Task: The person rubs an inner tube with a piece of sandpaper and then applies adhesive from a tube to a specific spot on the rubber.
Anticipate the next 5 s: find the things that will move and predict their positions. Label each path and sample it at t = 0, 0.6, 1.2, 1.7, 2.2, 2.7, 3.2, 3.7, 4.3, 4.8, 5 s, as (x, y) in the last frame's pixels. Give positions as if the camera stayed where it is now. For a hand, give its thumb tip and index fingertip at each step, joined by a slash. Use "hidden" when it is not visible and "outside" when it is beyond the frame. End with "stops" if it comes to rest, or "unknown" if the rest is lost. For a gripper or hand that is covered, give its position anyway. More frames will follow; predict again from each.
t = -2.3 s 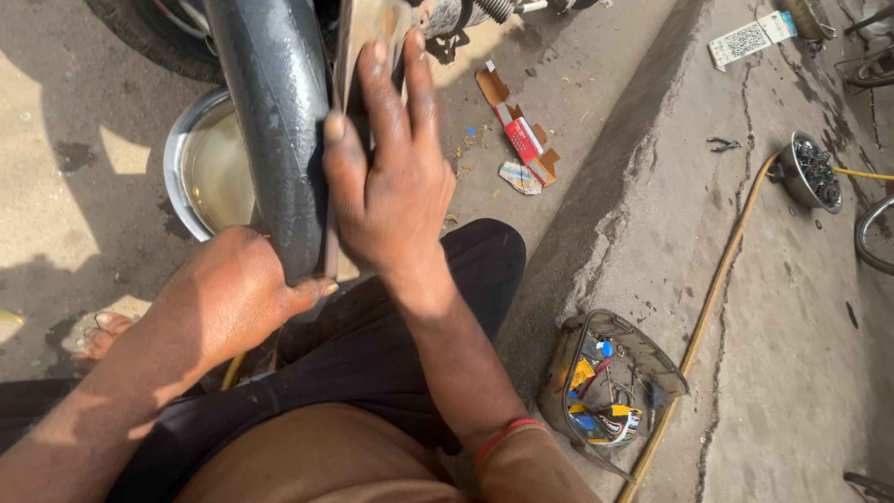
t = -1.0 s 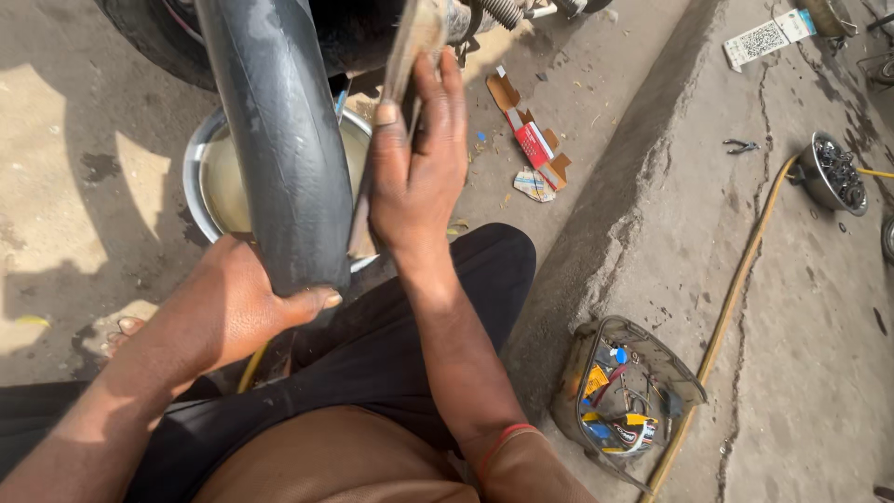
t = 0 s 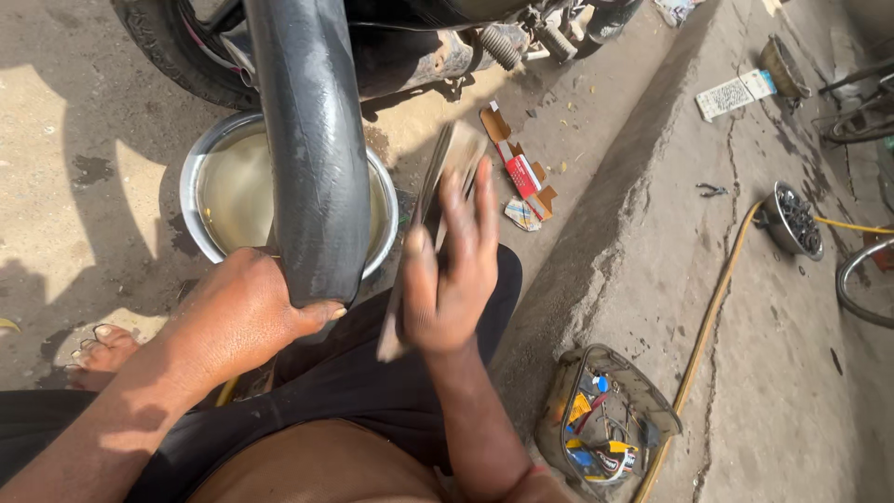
black rubber inner tube: (316, 147) (330, 151) (313, 152) (315, 157) (324, 156) (328, 159) (336, 159) (332, 152) (307, 153) (308, 150) (319, 138)
sandpaper on wooden block: (427, 231) (357, 313) (381, 114) (385, 121) (435, 126) (380, 303) (353, 318) (347, 301) (401, 143) (445, 164) (348, 317)
left hand: (337, 313)/(312, 289) (319, 318)/(308, 295) (337, 319)/(302, 295) (333, 319)/(301, 301) (329, 323)/(277, 314) (320, 322)/(311, 299) (310, 315)/(301, 301) (315, 316)/(306, 296) (340, 314)/(312, 287) (345, 314)/(313, 296) (317, 318)/(318, 297)
right hand: (411, 233)/(444, 177) (348, 308)/(367, 247) (384, 123)/(424, 72) (390, 164)/(423, 111) (418, 138)/(483, 84) (367, 325)/(409, 241) (346, 335)/(371, 256) (342, 291)/(371, 223) (407, 133)/(438, 87) (441, 146)/(474, 109) (347, 296)/(370, 229)

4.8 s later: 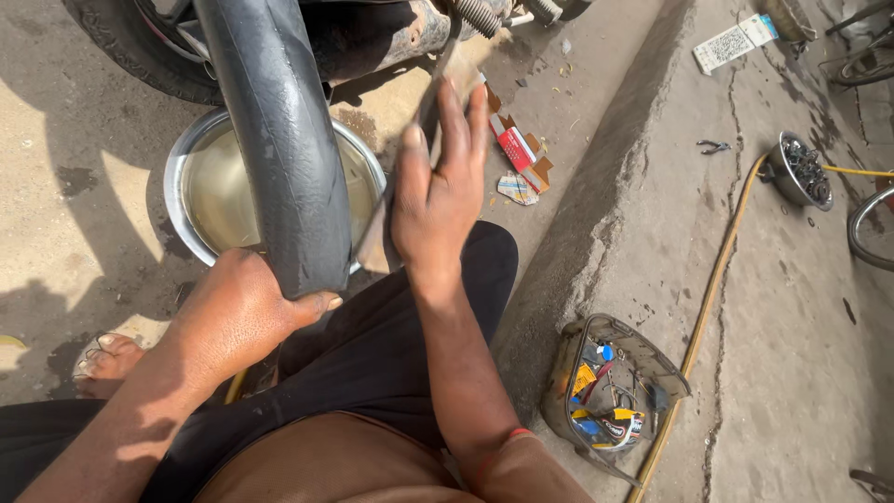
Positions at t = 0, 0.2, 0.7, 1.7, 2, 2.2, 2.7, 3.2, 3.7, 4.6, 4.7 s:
black rubber inner tube: (284, 140) (295, 127) (289, 149) (302, 151) (309, 145) (318, 149) (298, 154) (300, 74) (297, 164) hidden hidden
sandpaper on wooden block: (422, 147) (330, 305) (355, 215) (388, 300) (403, 135) (371, 317) (446, 231) (311, 197) (346, 144) (287, 327) (281, 347)
left hand: (332, 303)/(300, 287) (305, 309)/(305, 288) (317, 287)/(313, 267) (332, 314)/(312, 283) (332, 311)/(291, 295) (324, 320)/(288, 309) (326, 321)/(309, 286) (317, 320)/(279, 299) (322, 314)/(269, 305) (373, 342)/(352, 315) (365, 344)/(345, 316)
right hand: (416, 128)/(449, 88) (328, 284)/(348, 216) (357, 215)/(378, 164) (374, 327)/(399, 261) (396, 152)/(430, 100) (372, 304)/(396, 242) (452, 219)/(480, 160) (304, 222)/(316, 145) (338, 152)/(378, 96) (259, 334)/(266, 306) (296, 271)/(319, 237)

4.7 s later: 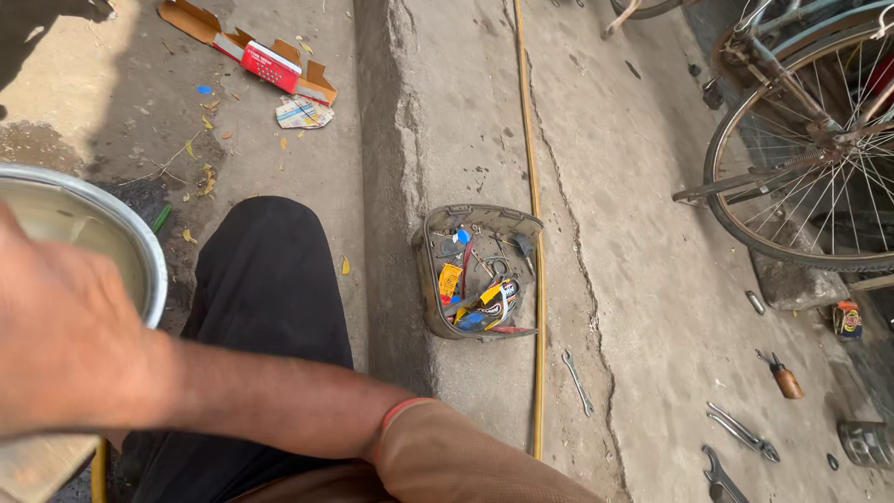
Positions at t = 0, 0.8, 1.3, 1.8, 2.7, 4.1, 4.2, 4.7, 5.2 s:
sandpaper on wooden block: (42, 472) (252, 224) (219, 299) (83, 401) (54, 385) (16, 143) (116, 110) (157, 252) (121, 427)
left hand: (202, 375)/(160, 359) (138, 381)/(100, 349) (135, 395)/(117, 381) (128, 385)/(81, 340) (110, 370)/(59, 353) (121, 367)/(34, 397) (136, 370)/(68, 393) (111, 378)/(44, 375) (121, 394)/(70, 380)
right hand: outside (236, 153)/(182, 133) (223, 261)/(179, 231) (51, 426)/(42, 302) (0, 344)/outside outside/(19, 32) (78, 50)/outside (138, 222)/(142, 141) (96, 450)/(71, 366)

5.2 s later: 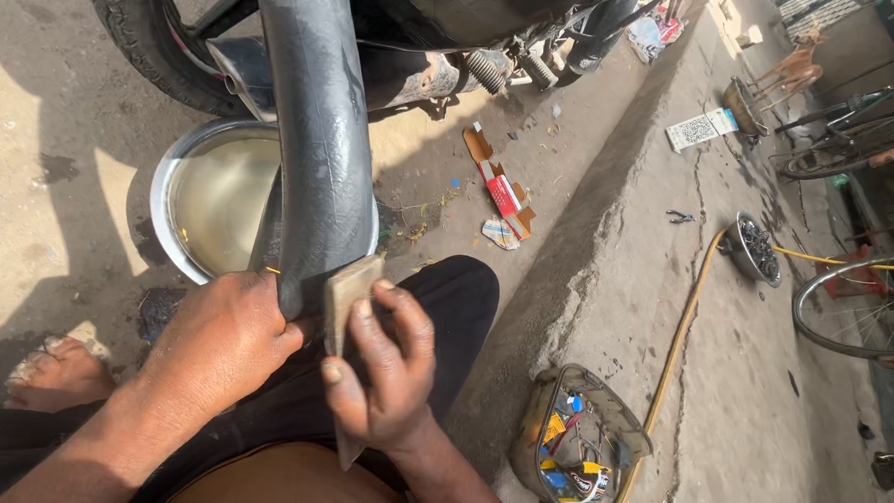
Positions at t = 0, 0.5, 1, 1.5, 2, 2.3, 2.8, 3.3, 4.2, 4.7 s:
black rubber inner tube: (323, 147) (320, 144) (279, 161) (277, 152) (298, 158) (290, 153) (283, 172) (292, 169) (248, 139) (272, 159)
sandpaper on wooden block: (349, 349) (343, 299) (452, 260) (320, 369) (313, 338) (415, 229) (371, 336) (405, 340) (331, 240) (405, 287)
left hand: (313, 327)/(294, 298) (310, 327)/(304, 299) (300, 337)/(284, 308) (306, 338)/(309, 290) (300, 343)/(306, 307) (308, 335)/(292, 305) (300, 342)/(289, 301) (318, 334)/(287, 301) (292, 289)/(282, 263) (310, 340)/(298, 262)
right hand: (323, 354)/(356, 293) (327, 293)/(357, 236) (489, 220)/(453, 191) (299, 387)/(339, 297) (315, 307)/(359, 232) (427, 193)/(464, 146) (373, 312)/(368, 269) (397, 333)/(467, 271) (343, 246)/(426, 171) (395, 294)/(470, 217)

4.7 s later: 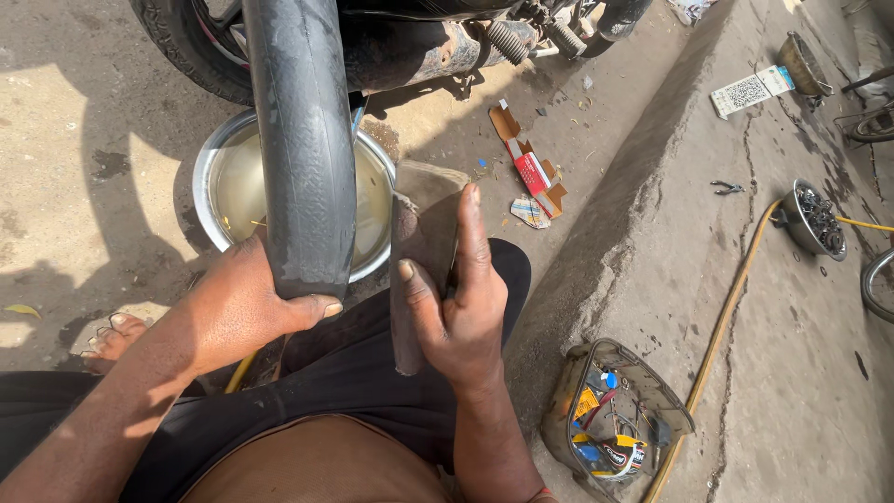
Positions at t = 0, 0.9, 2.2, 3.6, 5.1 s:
black rubber inner tube: (304, 140) (287, 127) (286, 129) (306, 129) (272, 161)
sandpaper on wooden block: (423, 254) (355, 140) (373, 73) (315, 263) (430, 137)
left hand: (337, 306)/(327, 237) (293, 304)/(293, 280) (303, 305)/(295, 273) (287, 313)/(285, 292) (298, 305)/(285, 271)
right hand: (415, 263)/(484, 187) (345, 177)/(411, 103) (349, 104)/(427, 25) (315, 272)/(323, 190) (406, 151)/(470, 88)

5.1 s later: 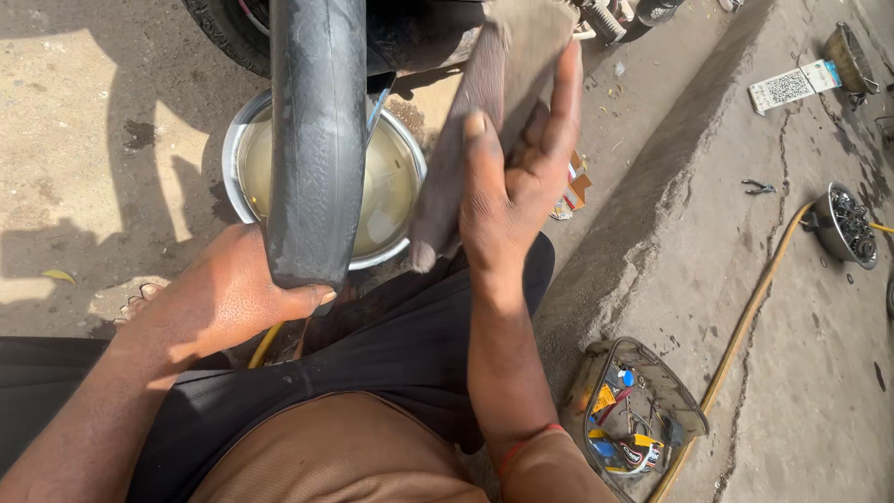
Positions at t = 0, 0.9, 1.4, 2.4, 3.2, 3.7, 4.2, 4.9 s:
black rubber inner tube: (319, 140) hidden hidden (346, 164) (353, 153) (370, 118) (371, 116) (368, 108)
sandpaper on wooden block: (486, 126) (416, 411) stops
red and yellow adhesive tube: (602, 400) (602, 400) (602, 400) (593, 324) (461, 312) (479, 244) (470, 238) (455, 277)
right hand: (463, 140)/(539, 75) (601, 467)/(601, 432) (596, 341)/(609, 322) (611, 330)/(616, 317) (457, 316)/(448, 291) (441, 249)/(460, 229) (429, 241)/(447, 226) (419, 265)/(438, 257)

